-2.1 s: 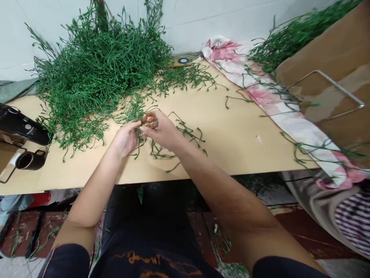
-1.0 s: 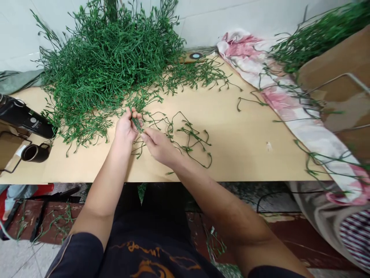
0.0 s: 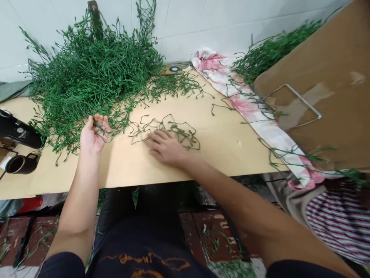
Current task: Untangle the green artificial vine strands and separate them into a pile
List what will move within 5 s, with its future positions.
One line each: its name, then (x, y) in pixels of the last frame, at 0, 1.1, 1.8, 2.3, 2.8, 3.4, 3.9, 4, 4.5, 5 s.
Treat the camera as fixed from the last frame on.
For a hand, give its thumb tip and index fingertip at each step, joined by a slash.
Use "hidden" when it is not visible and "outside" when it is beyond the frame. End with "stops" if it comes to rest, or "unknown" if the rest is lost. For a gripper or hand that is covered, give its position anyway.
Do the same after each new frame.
tangled bunch of green vine strands: (100, 128) (128, 136) (117, 131) (129, 135) (117, 131) (137, 137) (141, 140) (140, 138) (139, 138) (132, 140)
loose pile of green vine strands: (173, 134) (196, 123) stops
left hand: (92, 116)/(98, 114) (121, 121)/(132, 119) (106, 122)/(116, 116) (123, 122)/(135, 116) (109, 123)/(118, 120) (133, 125)/(143, 123) (136, 124)/(146, 122) (134, 121)/(145, 120) (132, 124)/(145, 121) (124, 123)/(136, 119)
right hand: (149, 150)/(144, 142) (131, 142)/(136, 147) (134, 160)/(142, 166) (131, 144)/(131, 146) (136, 163)/(140, 171) (136, 143)/(139, 147) (143, 146)/(145, 152) (145, 143)/(145, 149) (140, 148)/(146, 143) (138, 155)/(140, 155)

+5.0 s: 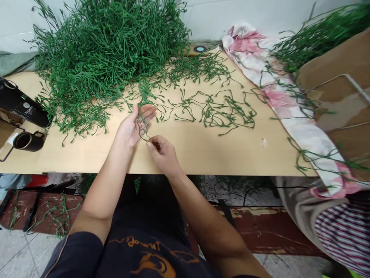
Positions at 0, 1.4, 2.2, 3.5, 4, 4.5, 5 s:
tangled bunch of green vine strands: (142, 126) (143, 134) (151, 137) (153, 136) (155, 138) (171, 133) (169, 150)
single green vine strand: hidden hidden hidden hidden (152, 138) (214, 215) (259, 132)
left hand: (136, 106)/(149, 103) (152, 117)/(157, 122) (160, 134)/(157, 145) (152, 130)/(149, 132) (149, 139)/(150, 144) (171, 188)/(171, 209) (176, 114)/(176, 120)
right hand: (147, 142)/(149, 143) (203, 115)/(206, 109) (148, 123)/(151, 128) (150, 119)/(155, 125) (152, 119)/(157, 124) (166, 108)/(174, 118) (156, 125)/(155, 134)

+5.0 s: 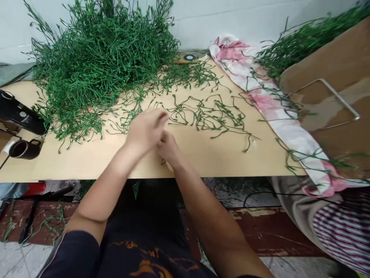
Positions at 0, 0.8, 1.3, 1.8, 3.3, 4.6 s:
tangled bunch of green vine strands: (164, 154) (143, 137) (144, 139) (128, 137) (133, 142) (134, 147)
left hand: (167, 121)/(168, 126) (145, 136)/(142, 140) (142, 130)/(140, 135) (129, 122)/(125, 125) (133, 123)/(127, 129) (134, 126)/(132, 129)
right hand: (150, 131)/(149, 139) (150, 132)/(152, 128) (149, 136)/(147, 142) (136, 160)/(137, 168) (162, 143)/(163, 153) (147, 136)/(147, 143)

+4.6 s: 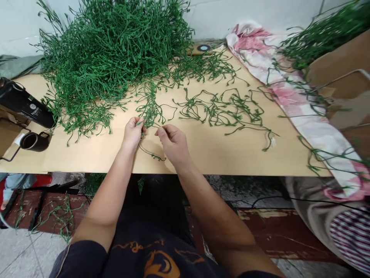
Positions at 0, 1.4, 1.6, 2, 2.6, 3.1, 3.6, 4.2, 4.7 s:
tangled bunch of green vine strands: (142, 141) (143, 136) (140, 134) (134, 133) (141, 133) (138, 143) (127, 146) (132, 148) (132, 148)
single green vine strand: hidden (149, 128) (147, 138) (213, 113) (211, 128) stops
left hand: (143, 119)/(141, 122) (146, 124)/(144, 127) (140, 121)/(138, 123) (141, 123)/(140, 122) (144, 122)/(145, 125) (149, 120)/(142, 129) (124, 108)/(126, 119) (146, 114)/(142, 131) (149, 116)/(141, 132)
right hand: (158, 129)/(157, 137) (151, 128)/(153, 134) (148, 144)/(150, 151) (210, 114)/(205, 112) (155, 117)/(154, 121) (147, 128)/(146, 135) (150, 154)/(149, 166) (179, 112)/(178, 115) (155, 118)/(156, 125)

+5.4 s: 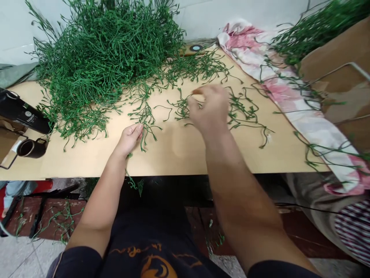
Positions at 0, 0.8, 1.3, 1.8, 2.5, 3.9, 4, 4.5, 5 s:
tangled bunch of green vine strands: (129, 153) (129, 154) (131, 152) (130, 153) (131, 152) (124, 159) (114, 165) (91, 165) hidden
left hand: (146, 121)/(138, 136) (147, 125)/(138, 139) (142, 117)/(138, 134) (146, 120)/(142, 133) (147, 122)/(143, 131) (129, 126)/(134, 135) (121, 135)/(125, 139) (78, 138)/(82, 136) (75, 185)/(79, 184)
right hand: (186, 99)/(187, 95) (189, 98)/(185, 105) (146, 126)/(146, 130) (148, 128)/(151, 123) (143, 132)/(145, 136) (212, 114)/(206, 116) (236, 107)/(232, 108) (170, 120)/(169, 124) (144, 115)/(147, 113)

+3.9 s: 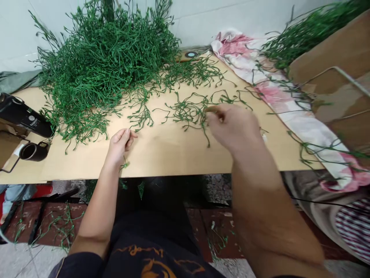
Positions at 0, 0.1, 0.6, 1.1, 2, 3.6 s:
tangled bunch of green vine strands: (125, 161) (115, 166) (92, 166) hidden hidden hidden
small clump of green vine strands: (141, 113) (141, 113) (141, 113) (139, 116) (141, 137) (139, 130)
left hand: (129, 128)/(134, 137) (121, 137)/(125, 140) (80, 140)/(84, 138) (76, 187)/(80, 186) (144, 137)/(140, 140) (137, 143)/(136, 148)
right hand: (208, 117)/(202, 118) (229, 109)/(226, 111) (168, 122)/(168, 126) (143, 118)/(146, 116) (133, 117)/(135, 124) (138, 116)/(145, 129)

